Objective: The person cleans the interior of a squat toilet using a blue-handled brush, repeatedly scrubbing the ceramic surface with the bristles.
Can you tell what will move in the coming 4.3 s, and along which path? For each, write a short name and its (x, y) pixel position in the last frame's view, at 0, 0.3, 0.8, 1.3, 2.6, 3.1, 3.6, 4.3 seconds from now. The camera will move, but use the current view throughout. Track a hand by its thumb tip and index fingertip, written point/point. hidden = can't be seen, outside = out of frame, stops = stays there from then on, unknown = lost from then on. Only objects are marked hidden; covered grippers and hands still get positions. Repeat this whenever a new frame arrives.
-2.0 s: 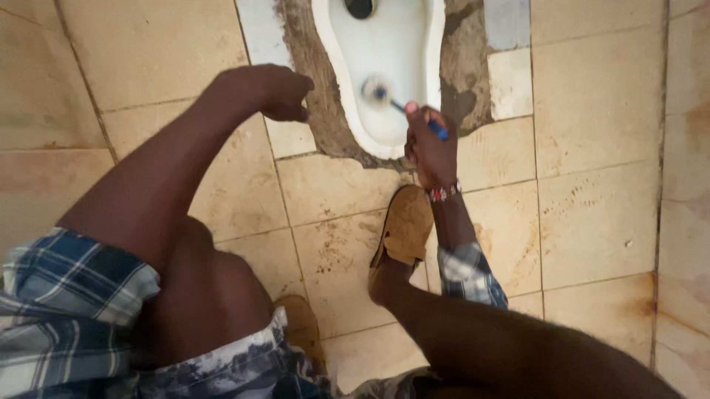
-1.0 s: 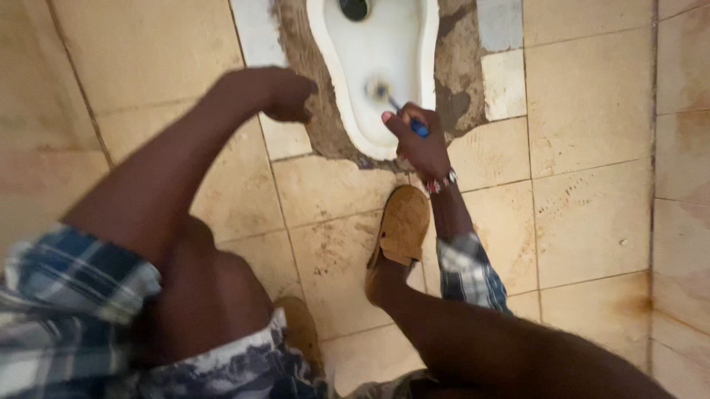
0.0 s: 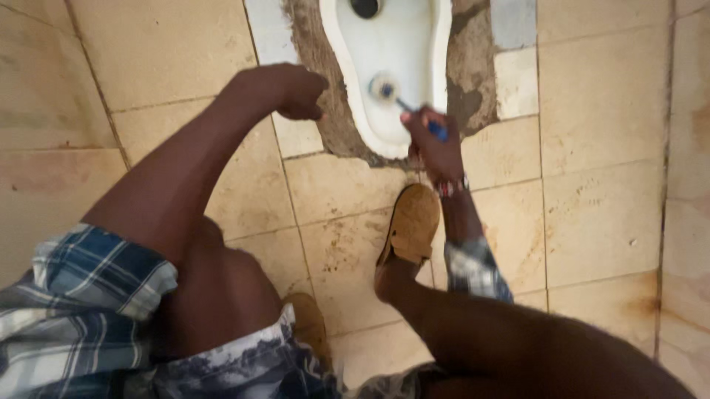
blue-handled toilet brush: (408, 110) (407, 98) (402, 106) (403, 98) (399, 103) (433, 111) (410, 123) (412, 114)
right hand: (404, 120)/(423, 143) (398, 113)/(413, 132) (398, 118)/(416, 140) (394, 107)/(405, 129) (386, 129)/(409, 145) (461, 108)/(467, 129) (413, 127)/(431, 152) (416, 113)/(432, 138)

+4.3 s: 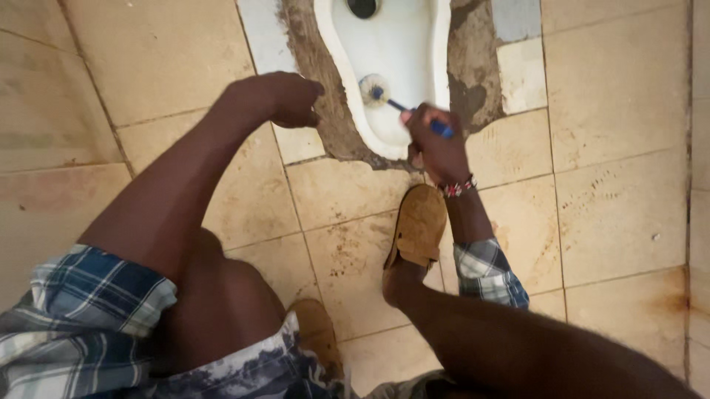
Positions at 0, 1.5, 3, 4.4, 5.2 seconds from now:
blue-handled toilet brush: (405, 110) (388, 104) (401, 87) (395, 109) (387, 117)
left hand: (314, 123)/(313, 95) (324, 121)/(321, 98) (315, 126)/(306, 109) (319, 127)/(311, 105) (318, 125)/(317, 98)
right hand: (409, 108)/(427, 133) (381, 118)/(401, 137) (379, 110)/(398, 132) (379, 121)/(400, 139) (377, 127)/(401, 146)

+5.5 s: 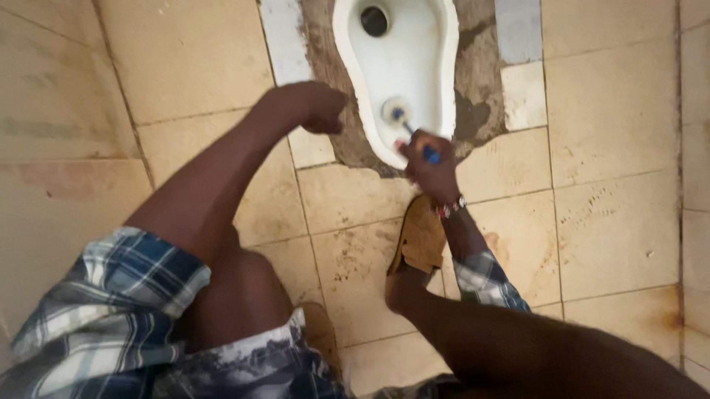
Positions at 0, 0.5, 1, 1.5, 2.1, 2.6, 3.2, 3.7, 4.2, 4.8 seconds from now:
blue-handled toilet brush: (413, 133) (426, 101) (411, 121) (412, 116) (414, 105) (395, 125) (416, 96) (407, 119) (412, 113) (415, 126)
left hand: (338, 131)/(335, 108) (333, 137)/(336, 109) (335, 128)/(336, 102) (333, 123)/(331, 99) (340, 125)/(337, 98) (337, 125)/(335, 103) (334, 126)/(339, 97) (339, 127)/(345, 96) stops
right hand: (402, 133)/(416, 151) (409, 121)/(421, 143) (400, 135)/(420, 153) (409, 119)/(421, 141) (402, 112)/(416, 132) (387, 132)/(404, 153) (404, 110)/(420, 130) (401, 124)/(411, 147) (402, 129)/(414, 150) (417, 126)/(426, 147)

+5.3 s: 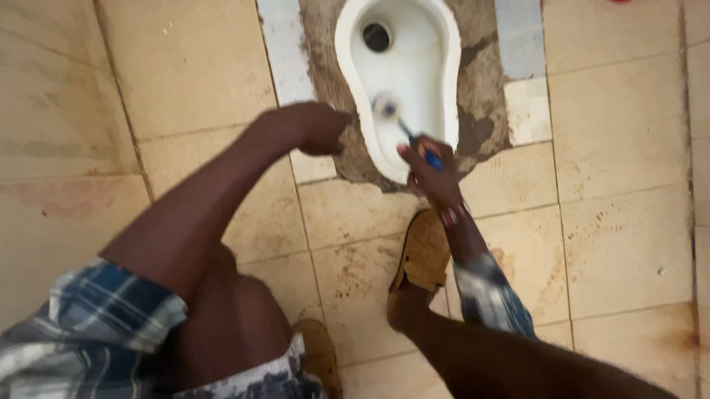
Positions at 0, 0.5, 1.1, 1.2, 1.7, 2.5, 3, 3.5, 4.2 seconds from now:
blue-handled toilet brush: (409, 135) (420, 124) (418, 135) (428, 112) (425, 131) (423, 131) (403, 132) (425, 110) (426, 126)
left hand: (343, 155)/(348, 123) (336, 146)/(339, 116) (339, 149)/(339, 119) (339, 148)/(333, 122) (338, 146)/(337, 123) (336, 148)/(336, 118) (333, 149)/(333, 119) (333, 145)/(333, 111) (335, 153)/(337, 122)
right hand: (400, 150)/(421, 171) (420, 136)/(423, 151) (410, 148)/(432, 168) (412, 131)/(427, 152) (407, 139)/(428, 158) (416, 131)/(437, 153) (382, 146)/(405, 162) (406, 129)/(422, 147) (407, 137)/(428, 154)

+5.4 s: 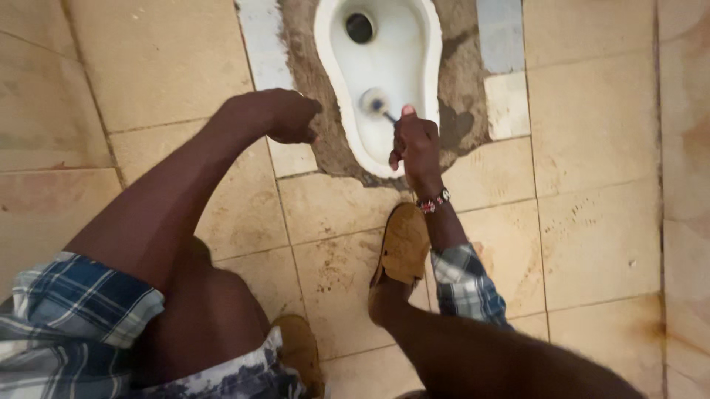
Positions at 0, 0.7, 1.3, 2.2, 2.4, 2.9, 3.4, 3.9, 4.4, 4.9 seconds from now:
blue-handled toilet brush: (394, 120) (394, 125) (399, 100) (397, 133) (400, 106) (393, 112) (400, 127) (384, 103) (392, 74) (380, 78)
right hand: (411, 102)/(411, 142) (408, 116)/(416, 142) (418, 104)/(411, 138) (385, 132)/(394, 159) (396, 117)/(396, 136) (401, 104)/(398, 120) (443, 116)/(432, 136) (393, 106)/(390, 111) (404, 60)/(409, 89) (383, 79)/(391, 117)

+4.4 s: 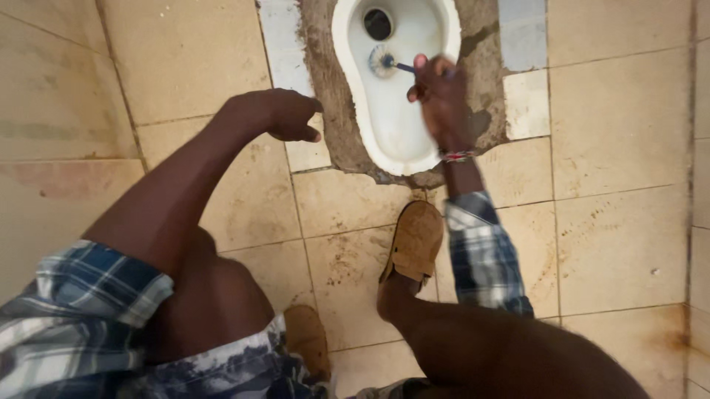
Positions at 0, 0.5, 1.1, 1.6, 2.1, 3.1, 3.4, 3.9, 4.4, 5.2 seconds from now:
blue-handled toilet brush: (410, 69) (398, 73) (407, 52) (402, 50) (413, 60) (447, 100) (413, 99) (416, 120) (415, 170) (405, 155)
left hand: (318, 142)/(320, 111) (325, 138)/(322, 105) (320, 137)/(319, 109) (324, 132)/(325, 103) (324, 133)/(321, 107) (330, 141)/(331, 114) (331, 139)/(334, 109) (329, 136)/(330, 108) (331, 142)/(333, 112) (328, 137)/(334, 105)
right hand: (422, 55)/(427, 84) (401, 74)/(408, 112) (417, 47)/(412, 67) (406, 50)/(413, 81) (418, 41)/(423, 77) (498, 83)/(504, 102) (465, 88)/(445, 121) (459, 111)/(453, 138) (425, 174)/(439, 200) (399, 163)/(406, 186)

